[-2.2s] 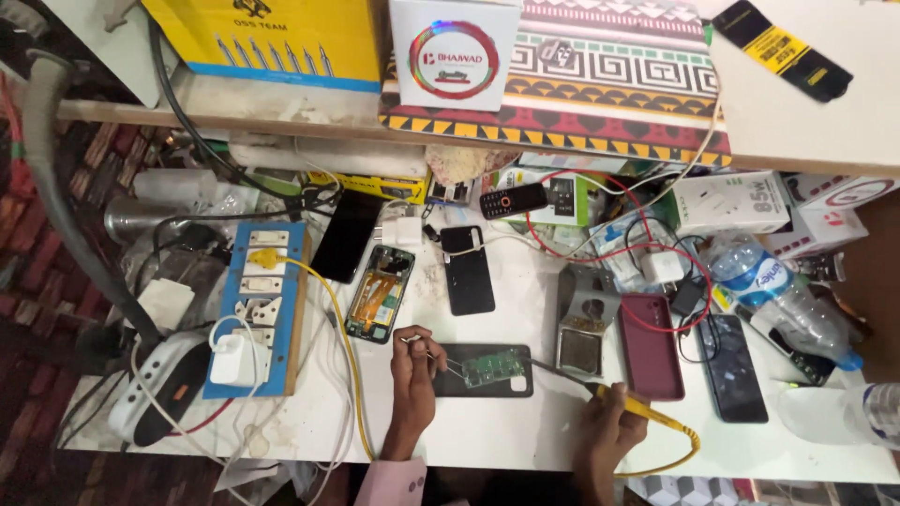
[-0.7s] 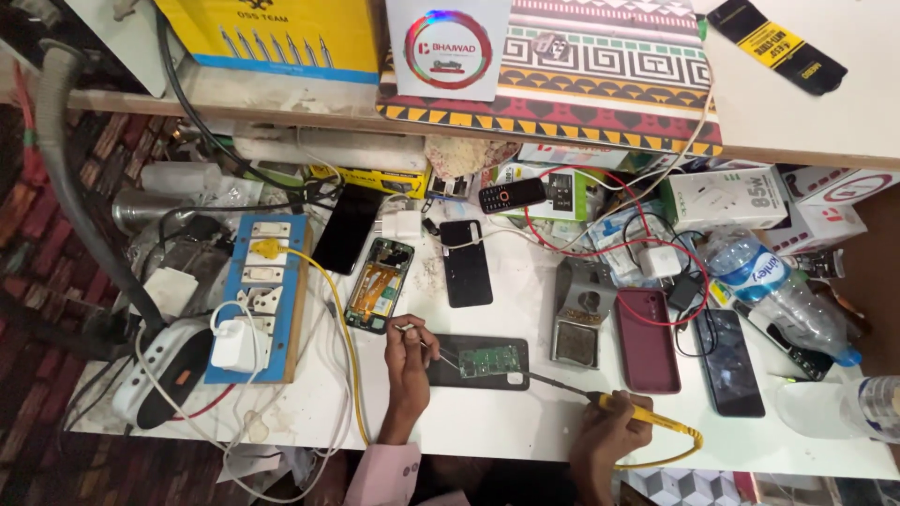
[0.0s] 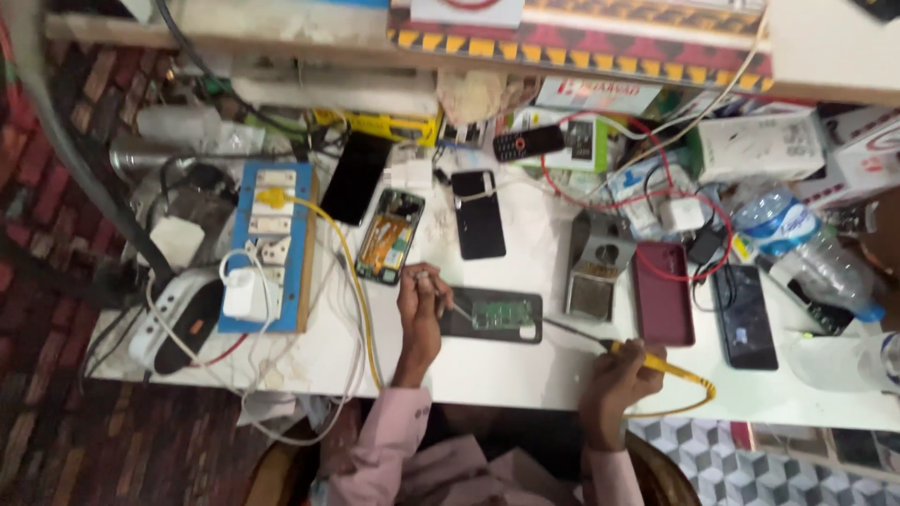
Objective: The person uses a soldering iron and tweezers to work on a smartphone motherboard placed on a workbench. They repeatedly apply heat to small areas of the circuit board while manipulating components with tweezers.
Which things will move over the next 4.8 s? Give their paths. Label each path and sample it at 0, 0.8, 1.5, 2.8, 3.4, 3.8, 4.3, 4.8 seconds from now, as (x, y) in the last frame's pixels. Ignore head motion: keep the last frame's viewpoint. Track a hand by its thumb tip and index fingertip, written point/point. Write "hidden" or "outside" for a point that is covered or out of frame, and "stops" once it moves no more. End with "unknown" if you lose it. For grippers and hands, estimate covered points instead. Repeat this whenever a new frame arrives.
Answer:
left hand: (423, 277)/(437, 275) (431, 275)/(444, 274) (432, 275)/(444, 273) (442, 283)/(454, 291) (441, 294)/(451, 307) (433, 293)/(445, 308) stops
right hand: (639, 343)/(629, 348) (639, 338)/(628, 345) (641, 340)/(629, 349) (635, 333)/(628, 339) (631, 333)/(625, 339) (627, 334)/(620, 339) (623, 332)/(617, 338) (623, 332)/(611, 342)

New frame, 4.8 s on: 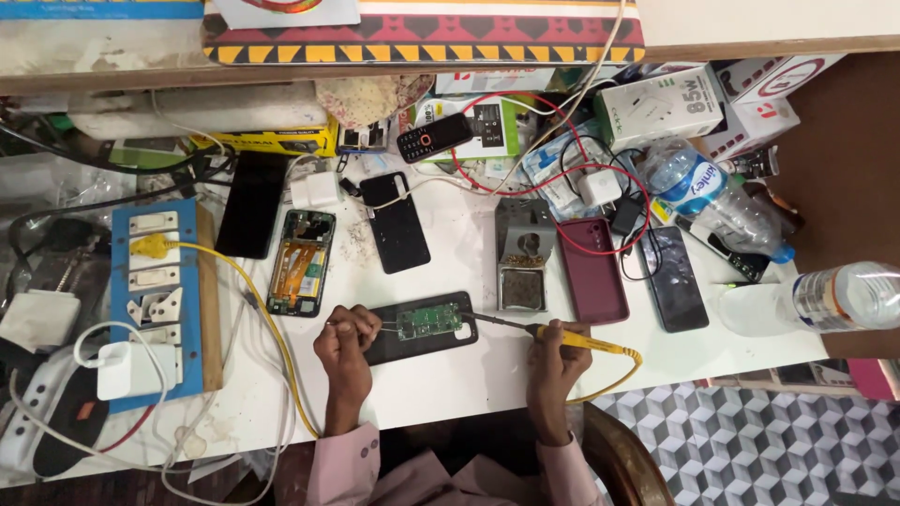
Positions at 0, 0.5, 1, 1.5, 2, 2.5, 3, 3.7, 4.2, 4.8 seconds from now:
yellow soldering iron: (560, 335) (560, 332) (570, 341) (580, 341) (565, 339) (559, 336) (559, 334) (555, 334) (554, 335) (562, 332)
right hand: (556, 323)/(547, 334) (560, 322)/(550, 330) (580, 329)/(568, 336) (583, 327)/(581, 334) (571, 326)/(570, 328) (562, 321)/(560, 327) (561, 320)/(557, 326) (557, 321)/(550, 328) (552, 321)/(548, 329) (563, 319)/(556, 328)

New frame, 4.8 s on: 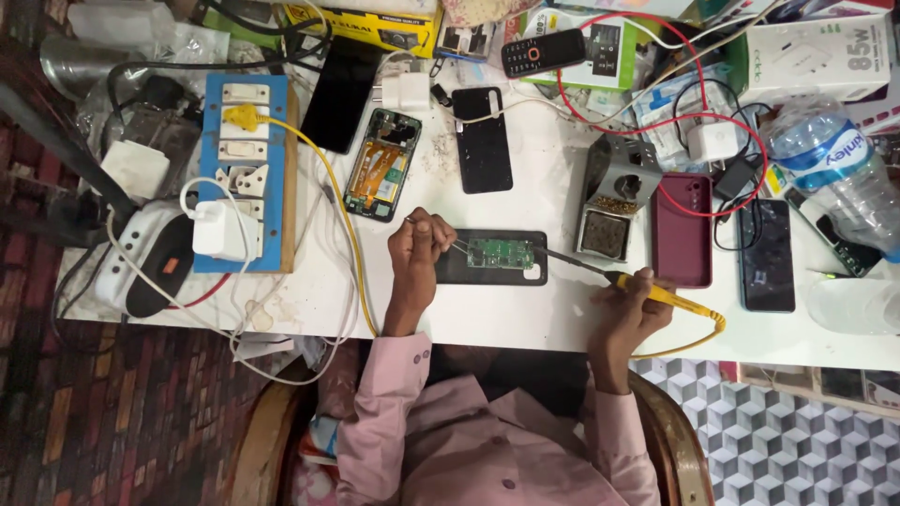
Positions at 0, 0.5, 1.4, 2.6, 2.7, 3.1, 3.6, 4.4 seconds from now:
left hand: (420, 221)/(434, 245) (419, 219)/(433, 242) (425, 225)/(438, 246) (411, 196)/(427, 186) (408, 203)/(422, 188) (426, 213)/(440, 209) (432, 225)/(444, 239) (430, 222)/(440, 240)

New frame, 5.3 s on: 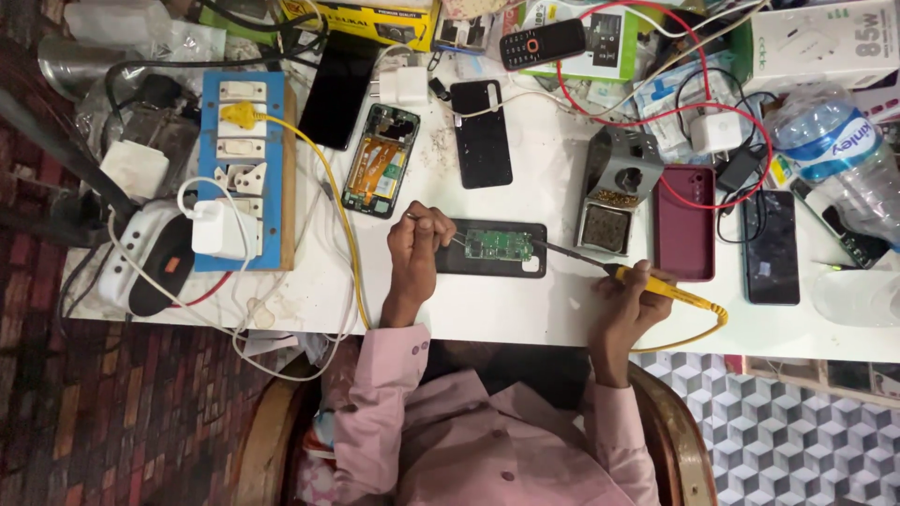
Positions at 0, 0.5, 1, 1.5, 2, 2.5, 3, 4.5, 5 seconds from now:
right hand: (646, 264)/(635, 274) (636, 260)/(628, 265) (636, 257)/(623, 265) (637, 258)/(626, 262) (636, 260)/(627, 267) (639, 261)/(626, 269) (638, 262)/(624, 270) (668, 276)/(655, 273) (662, 276)/(657, 274)

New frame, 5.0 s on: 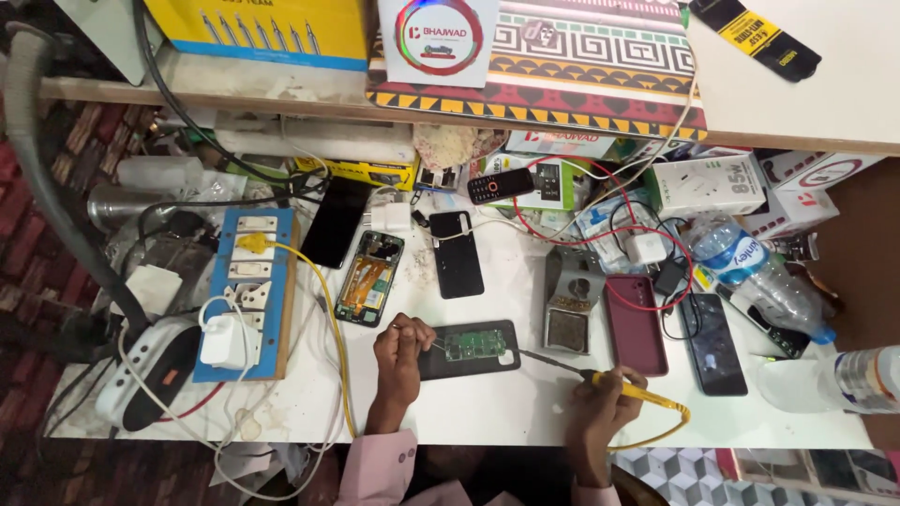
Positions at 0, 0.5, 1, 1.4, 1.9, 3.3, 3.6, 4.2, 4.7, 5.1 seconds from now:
yellow soldering iron: (610, 384) (614, 386) (610, 385) (612, 378) (609, 381) (609, 383) (619, 392) (601, 378) (594, 371) (604, 379)
right hand: (618, 370)/(614, 369) (618, 373)/(619, 372) (613, 371)/(617, 370) (623, 368)/(613, 372) (623, 366)/(609, 372) (626, 371)/(616, 373) (634, 375)/(627, 373) (610, 365)/(599, 368) (600, 359)/(590, 361) (613, 363)/(602, 369)

